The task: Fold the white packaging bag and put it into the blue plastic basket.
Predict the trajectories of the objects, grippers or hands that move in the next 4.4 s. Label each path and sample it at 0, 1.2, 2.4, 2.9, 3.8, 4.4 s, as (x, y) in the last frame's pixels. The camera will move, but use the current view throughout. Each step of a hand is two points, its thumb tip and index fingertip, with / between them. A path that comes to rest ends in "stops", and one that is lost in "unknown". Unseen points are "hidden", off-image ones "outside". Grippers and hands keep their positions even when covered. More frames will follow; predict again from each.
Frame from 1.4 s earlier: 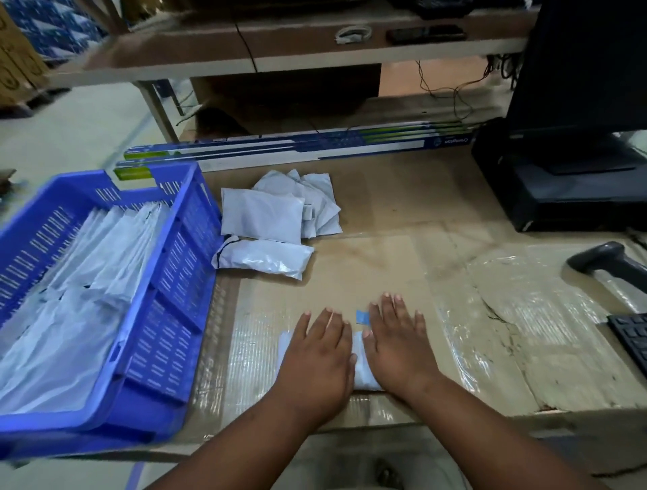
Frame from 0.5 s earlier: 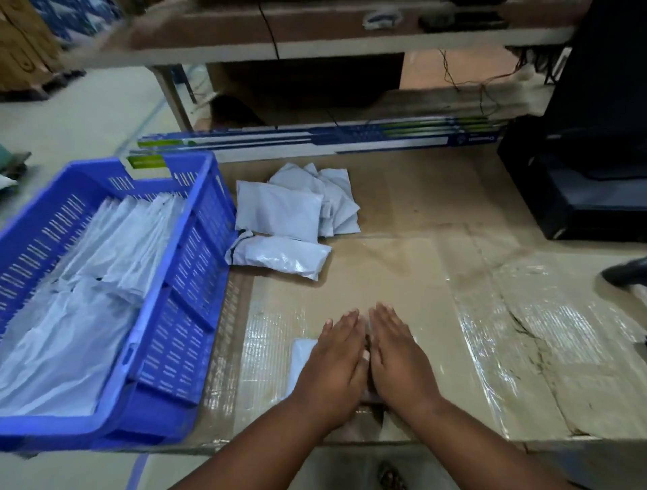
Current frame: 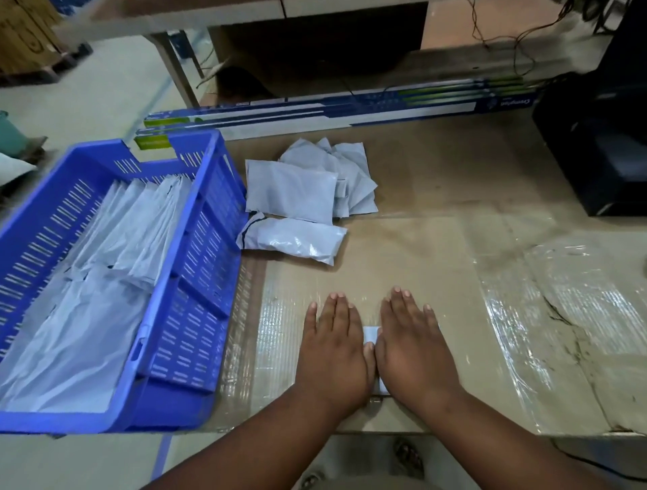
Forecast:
white packaging bag: (370, 359) (374, 340) (385, 341) (375, 341) (374, 339) (344, 312)
left hand: (366, 341)/(347, 307) (344, 392)/(337, 332) (378, 363)/(382, 320) (354, 376)/(343, 317) (343, 352)/(332, 303) (313, 318)/(301, 304)
right hand: (383, 333)/(390, 303) (352, 380)/(351, 329) (404, 361)/(396, 307) (398, 377)/(412, 323) (407, 358)/(412, 308) (373, 301)/(367, 280)

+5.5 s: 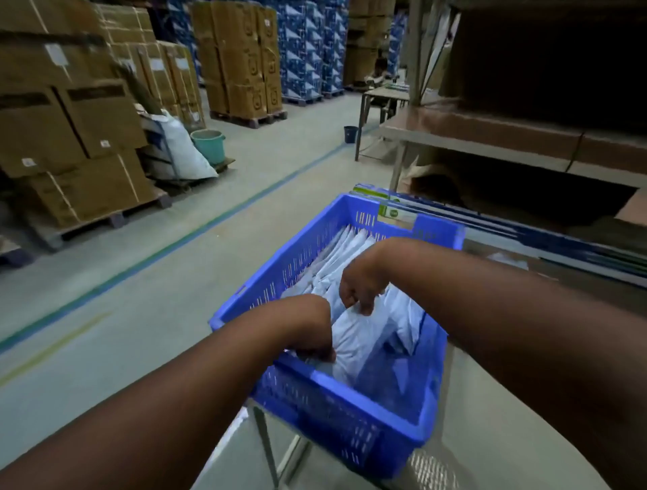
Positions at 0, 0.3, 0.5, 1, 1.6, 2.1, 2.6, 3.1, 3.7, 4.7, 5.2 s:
white packaging bag: (354, 338) (346, 343) (335, 331) (329, 336) (334, 325) hidden hidden hidden hidden hidden hidden
white packaging bag: (499, 342) (499, 342) (499, 342) (499, 342) (499, 342) (499, 342) (502, 339) (552, 392) (609, 486) outside outside
left hand: (332, 356)/(308, 353) (312, 351)/(310, 340) (296, 339)/(297, 331) (305, 366)/(295, 354) (333, 336)/(307, 328) (503, 305)/(474, 293) (506, 355)/(496, 340) (515, 389)/(511, 377) (536, 417)/(521, 430) outside/(610, 449) outside/(635, 471)
right hand: (370, 310)/(359, 304) (349, 317)/(338, 314) (342, 311)/(334, 302) (342, 320)/(327, 309) (353, 302)/(340, 286) (520, 295)/(511, 284) (521, 382)/(515, 354) (617, 411)/(609, 401) outside outside outside/(646, 486)

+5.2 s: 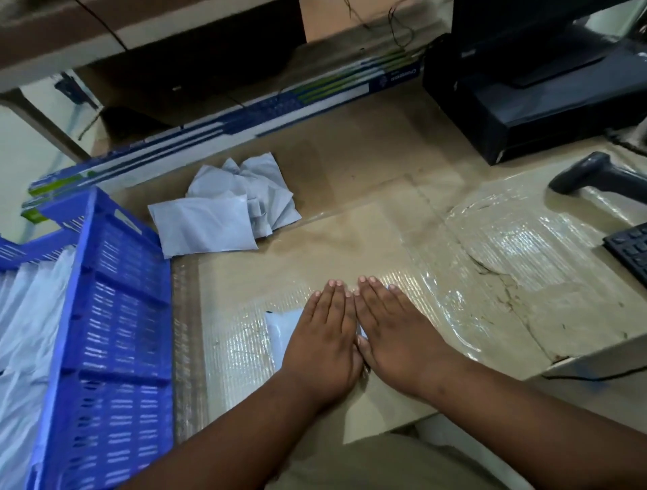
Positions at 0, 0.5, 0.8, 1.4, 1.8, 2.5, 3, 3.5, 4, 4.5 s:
left hand: (353, 339)/(348, 295) (347, 338)/(346, 296) (329, 326)/(323, 293) (332, 327)/(320, 290) (322, 327)/(315, 292) (301, 340)/(280, 302) (313, 378)/(293, 329) (333, 382)/(309, 328) (341, 372)/(336, 326) (324, 355)/(312, 313)
right hand: (360, 333)/(363, 294) (354, 312)/(354, 278) (340, 306)/(338, 281) (340, 313)/(343, 280) (338, 307)/(344, 276) (315, 326)/(318, 294) (327, 378)/(314, 335) (355, 360)/(340, 319) (377, 353)/(375, 310) (347, 350)/(351, 303)

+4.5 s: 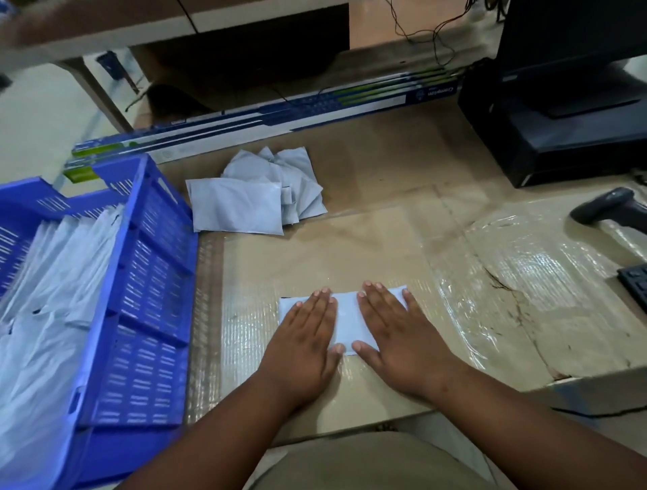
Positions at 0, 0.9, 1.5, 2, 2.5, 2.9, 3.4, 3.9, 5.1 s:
white packaging bag: (347, 322) (342, 323) (355, 322) (270, 327) outside (14, 386) (45, 381) (59, 387) (68, 357)
left hand: (336, 340)/(329, 300) (304, 336)/(292, 296) (348, 328)/(338, 290) (278, 304)/(260, 291) outside outside (23, 436)/outside (20, 452)/(2, 459) (71, 272)/(60, 272)
right hand: (358, 338)/(367, 297) (388, 331)/(386, 288) (381, 303)/(365, 263) (289, 283)/(274, 277) outside (31, 349)/(22, 341) (70, 344)/(61, 340) (96, 346)/(80, 335) (93, 251)/(91, 243)

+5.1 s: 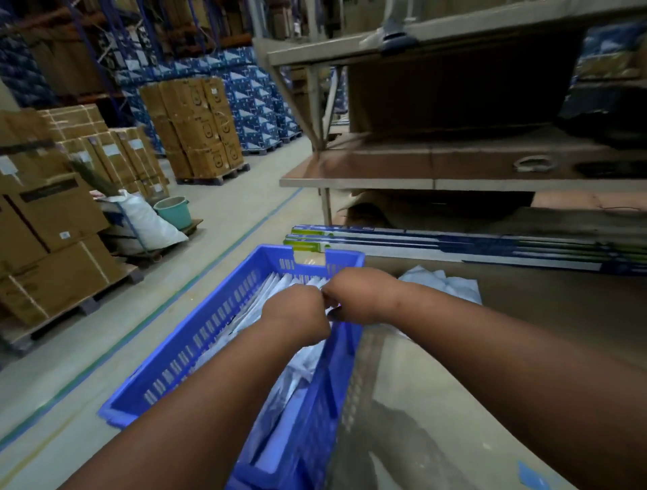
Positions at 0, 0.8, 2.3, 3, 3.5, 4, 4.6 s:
white packaging bag: hidden (408, 309) outside outside outside outside outside
left hand: (312, 323)/(308, 320) (441, 360)/(431, 361) outside/(531, 470) outside/(554, 469) (546, 481)/(547, 444) outside/(513, 456) (471, 480)/(466, 431)
right hand: (331, 314)/(329, 308) (439, 321)/(451, 315) outside/(628, 477) outside/(566, 479) outside/(535, 440) outside/(530, 451) (517, 486)/(524, 443)

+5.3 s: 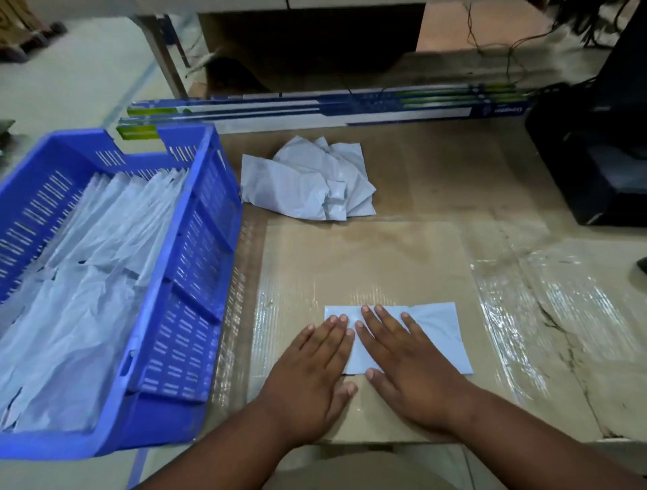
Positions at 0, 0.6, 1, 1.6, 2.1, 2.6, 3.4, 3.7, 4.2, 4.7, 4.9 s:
white packaging bag: (397, 338) (396, 335) (399, 329) (398, 331) (399, 331) (397, 344) (104, 282) (54, 334) (99, 353) (84, 355) (79, 357)
left hand: (350, 379)/(346, 330) (392, 372)/(401, 339) (387, 353)/(388, 311) (386, 346)/(393, 309) (369, 346)/(352, 294) (369, 330)/(352, 310) (71, 295)/(34, 291) (44, 369)/outside (45, 407)/(34, 405) (70, 398)/(28, 408) (48, 325)/outside
right hand: (370, 368)/(361, 322) (420, 367)/(409, 323) (393, 356)/(394, 312) (397, 347)/(381, 303) (443, 330)/(427, 293) (408, 328)/(404, 304) (151, 176)/(139, 182) (78, 240)/(67, 236) (135, 302)/(142, 299) (114, 290)/(106, 291) (92, 279)/(80, 271)

